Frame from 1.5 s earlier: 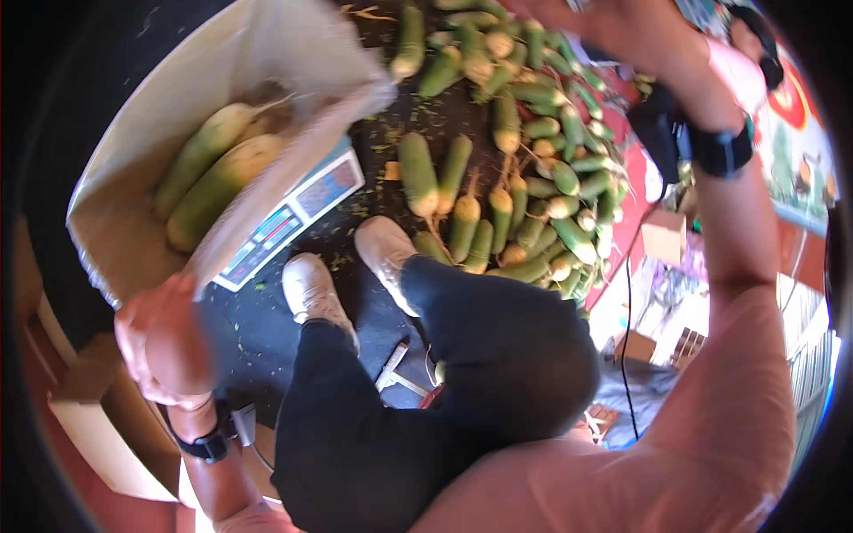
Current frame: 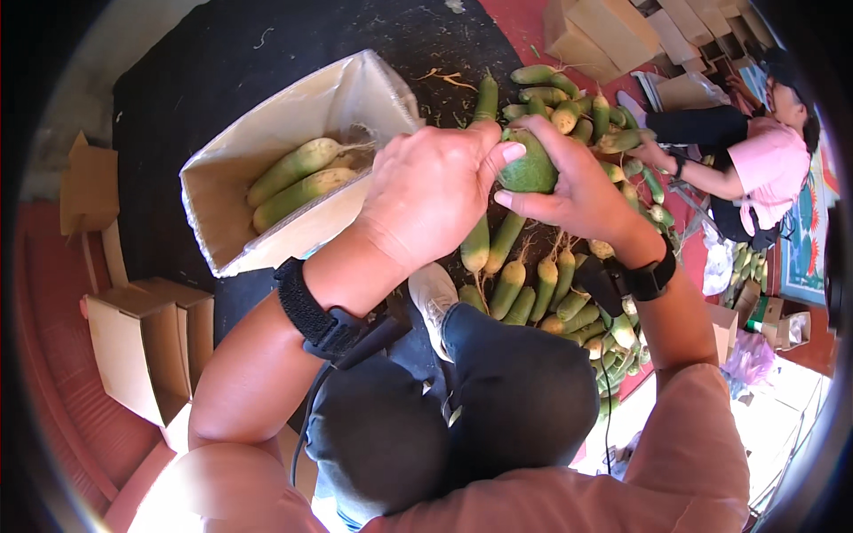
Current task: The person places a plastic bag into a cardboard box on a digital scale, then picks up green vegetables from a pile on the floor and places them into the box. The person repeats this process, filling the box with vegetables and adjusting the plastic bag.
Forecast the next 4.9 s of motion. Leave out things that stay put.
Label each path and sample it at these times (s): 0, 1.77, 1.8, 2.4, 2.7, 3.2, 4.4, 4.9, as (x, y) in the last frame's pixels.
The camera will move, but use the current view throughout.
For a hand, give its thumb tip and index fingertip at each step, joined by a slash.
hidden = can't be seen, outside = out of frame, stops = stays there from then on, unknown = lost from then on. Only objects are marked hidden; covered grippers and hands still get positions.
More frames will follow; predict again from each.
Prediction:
thick green radish: (528, 163) (280, 175) stops
long green radish: hidden hidden hidden (541, 346) (541, 346) (613, 306) (445, 276) hidden
left hand: (511, 145)/(475, 154) (228, 250)/(203, 240) (228, 249)/(204, 238) (181, 255)/(172, 240) (144, 274)/(126, 261) (219, 223)/(195, 191) (433, 204)/(384, 189) (273, 338)/(269, 316)
right hand: (511, 203)/(511, 133) (314, 170)/(301, 145) (312, 170)/(300, 146) (591, 214)/(598, 215) (567, 309)/(581, 311) (644, 313)/(644, 307) (432, 264)/(418, 179) unknown

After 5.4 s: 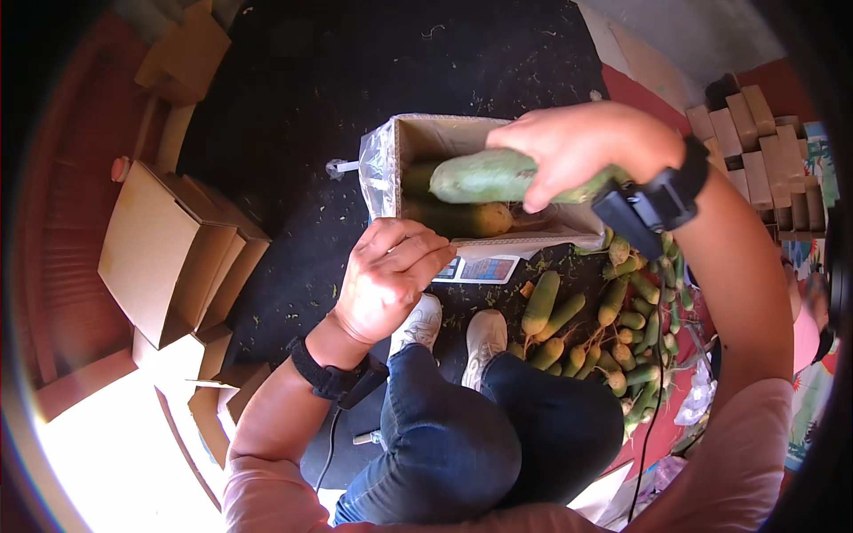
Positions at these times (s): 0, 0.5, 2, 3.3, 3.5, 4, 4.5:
thick green radish: (421, 180) (421, 180) (421, 180) (450, 182) stops
long green radish: (513, 177) (457, 217) hidden (478, 220) stops
left hand: (429, 270)/(450, 248) (431, 264)/(449, 242) (307, 351)/(324, 326) (417, 236)/(418, 228) (418, 237)/(415, 233) (418, 250)/(416, 244) (416, 251)/(411, 246)
right hand: (533, 207)/(502, 155) (490, 228)/(461, 200) (593, 421)/(595, 420) (487, 199)/(478, 163) (490, 197)/(485, 163) (492, 200)/(486, 165) (499, 203)/(494, 171)

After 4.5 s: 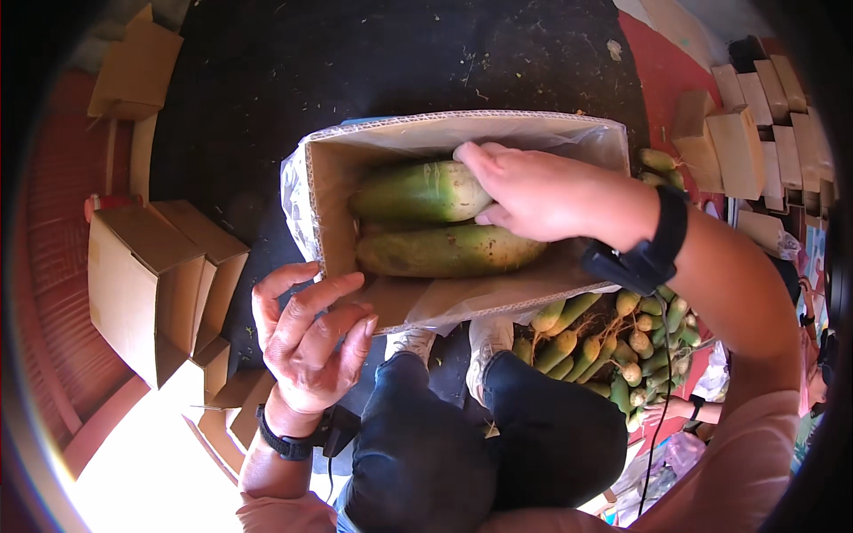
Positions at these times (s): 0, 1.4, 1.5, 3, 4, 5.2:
cardboard packing box: (460, 220) (460, 220) (460, 220) (465, 199) (474, 208) (473, 215)
clear plastic bag: (453, 213) (453, 213) (453, 213) (453, 213) (520, 212) (468, 203)
thick green radish: (426, 193) (598, 9) outside (520, 180) (499, 173) (499, 173)
left hand: (369, 315)/(360, 313) (735, 229)/(620, 31) (749, 181)/(630, 5) (407, 310)/(392, 313) (427, 125)/(407, 109) (410, 120)/(409, 108)
right hand: (489, 214)/(482, 168) (707, 160)/(630, 72) (707, 147)/(640, 52) (529, 178)/(510, 168) (636, 144)/(643, 142) (501, 230)/(504, 211)

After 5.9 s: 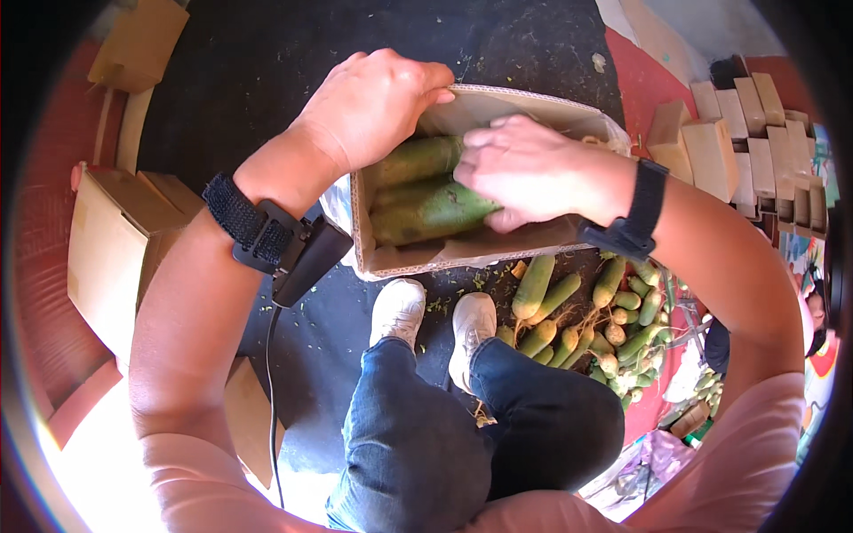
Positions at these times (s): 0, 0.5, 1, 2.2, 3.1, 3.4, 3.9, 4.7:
clear plastic bag: (467, 180) (467, 180) (467, 180) (467, 180) (474, 174) (488, 183) (514, 184) (497, 169)
long green radish: (446, 209) (473, 170) (592, 97) (485, 215) (522, 247) stops
left hand: (436, 93)/(433, 84) (427, 49)/(432, 15) (509, 179)/(509, 95) (418, 220)/(402, 215) (341, 116)/(336, 125) (300, 151)/(310, 175) (431, 34)/(478, 56) (367, 133)/(325, 124)
right hand: (502, 219)/(484, 183) (559, 189)/(513, 129) (701, 86)/(643, 34) (530, 217)/(533, 202) (603, 136)/(578, 130) (634, 155)/(618, 161) (637, 146)/(609, 160) (645, 154)/(614, 142)

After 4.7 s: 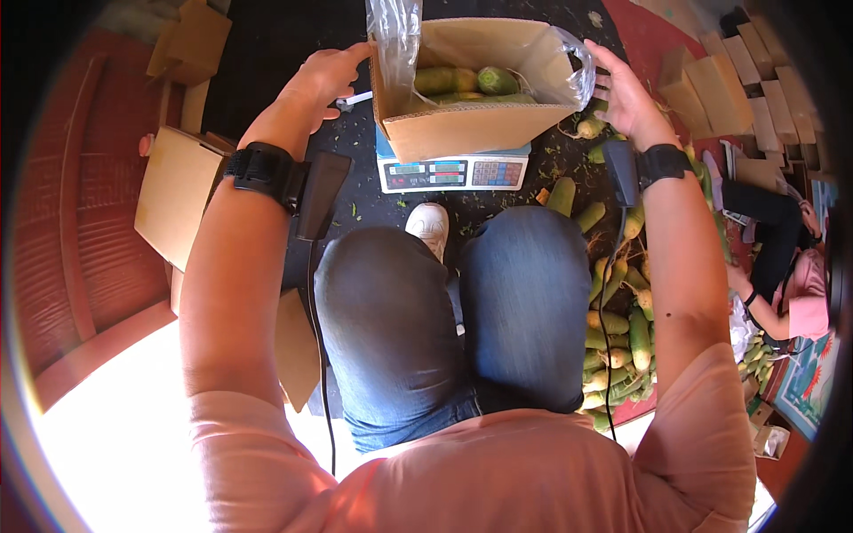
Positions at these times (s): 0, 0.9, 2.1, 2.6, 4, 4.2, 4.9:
clear plastic bag: (473, 69) (465, 57) (468, 43) (455, 69) (459, 75) (465, 70) (464, 82)
left hand: (376, 49)/(354, 60) (356, 63)/(358, 64) (488, 26)/(492, 27) (430, 42)/(433, 46) (397, 37)/(420, 42) (427, 21)/(451, 39) (447, 49)/(450, 53)
right hand: (587, 41)/(582, 54) (554, 61)/(554, 61) (478, 51)/outside (473, 38)/(478, 53) (525, 22)/(500, 31) (522, 22)/(488, 34) (475, 60)/(480, 57)

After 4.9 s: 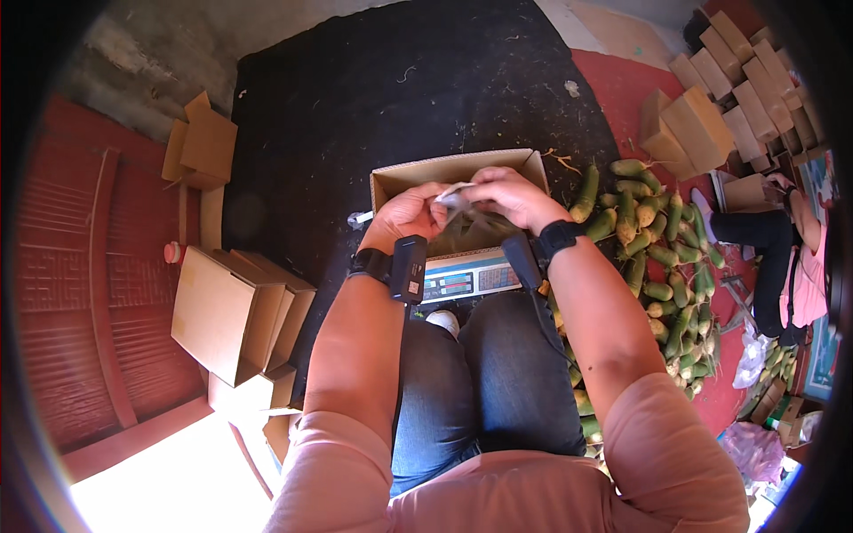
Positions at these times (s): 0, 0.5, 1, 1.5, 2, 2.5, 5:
cardboard packing box: (460, 207) (460, 207) (460, 207) (460, 207) (449, 210) (665, 388) hidden
clear plastic bag: (460, 213) (460, 204) (449, 203) (440, 208) (455, 208) (455, 208) hidden
empty cardboard box: (223, 313) (223, 313) (223, 313) (223, 313) (223, 313) hidden (275, 261)
left hand: (441, 186)/(445, 188) (425, 217)/(421, 212) (431, 217)/(413, 188) (410, 191)/(409, 172) (438, 265)/(428, 260) (626, 408)/(626, 403) (206, 338)/(211, 323)
right hand: (467, 194)/(471, 190) (512, 168)/(515, 179) (462, 214)/(456, 201) (457, 220)/(442, 212) (475, 171)/(467, 156) (724, 364)/(735, 352) (408, 388)/(329, 382)

